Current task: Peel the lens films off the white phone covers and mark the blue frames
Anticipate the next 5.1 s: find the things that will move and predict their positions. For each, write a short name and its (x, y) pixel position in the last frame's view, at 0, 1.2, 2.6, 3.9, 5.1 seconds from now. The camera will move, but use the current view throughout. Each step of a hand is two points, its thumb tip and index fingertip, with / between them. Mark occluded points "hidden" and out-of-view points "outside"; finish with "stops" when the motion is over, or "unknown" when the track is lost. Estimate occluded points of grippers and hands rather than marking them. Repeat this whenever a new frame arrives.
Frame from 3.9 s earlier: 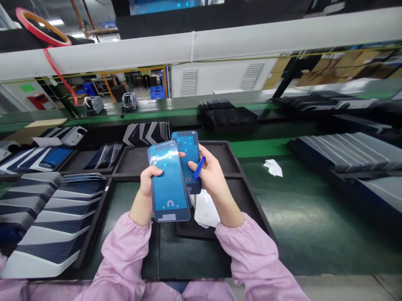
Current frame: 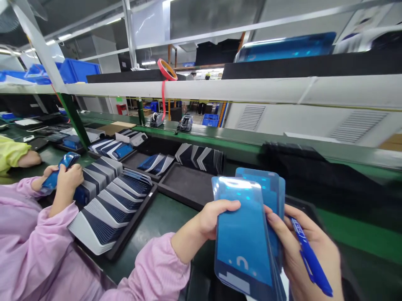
blue marker pen: (309, 255) (294, 277) (359, 267) (305, 276) (279, 249)
stack of blue phone frames: (248, 234) (216, 197) (224, 207) (223, 204) (229, 208)
blue phone frame: hidden (214, 200) (273, 228) hidden hidden
left hand: (238, 202)/(264, 213) (216, 182)/(228, 185) (231, 191)/(234, 191) (229, 186)/(236, 189) (242, 201)/(242, 197)
right hand: (262, 211)/(265, 207) (222, 238)/(238, 259) (280, 211)/(290, 221) (228, 239)/(248, 258) (238, 215)/(253, 216)

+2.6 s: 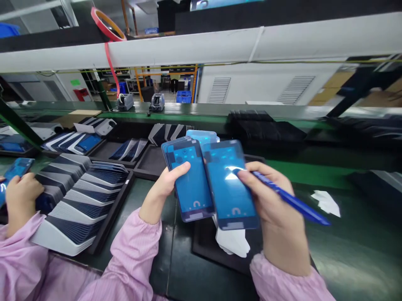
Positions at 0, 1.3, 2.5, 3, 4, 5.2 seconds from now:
blue marker pen: (286, 196) (250, 216) (235, 200) (313, 188) (263, 219) hidden
blue phone frame: hidden hidden (197, 185) (252, 167) hidden hidden
left hand: (193, 161)/(199, 161) (191, 156)/(201, 158) (203, 168)/(205, 164) (189, 158)/(201, 160) (191, 158)/(202, 162) (183, 159)/(198, 159)
right hand: (234, 169)/(243, 175) (192, 205)/(210, 215) (202, 181)/(216, 178) (258, 163)/(264, 166) (223, 192)/(217, 213) unknown

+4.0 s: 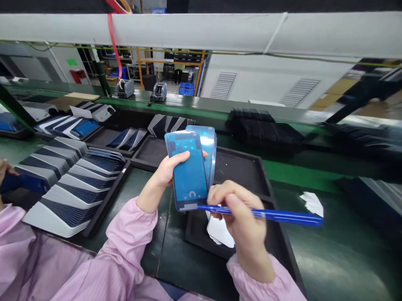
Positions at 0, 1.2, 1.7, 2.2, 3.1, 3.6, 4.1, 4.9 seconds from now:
blue marker pen: (261, 214) hidden hidden (278, 178) (312, 202) (240, 207) (235, 207) (258, 195)
stack of blue phone frames: (190, 168) (187, 165) (189, 166) (191, 167) (195, 168) (182, 162) (180, 161) (185, 156)
blue phone frame: (189, 171) (185, 170) (217, 166) (246, 163) hidden hidden hidden hidden
blue phone frame: hidden hidden hidden (190, 169) (193, 171) (180, 165) (179, 164) (213, 172)

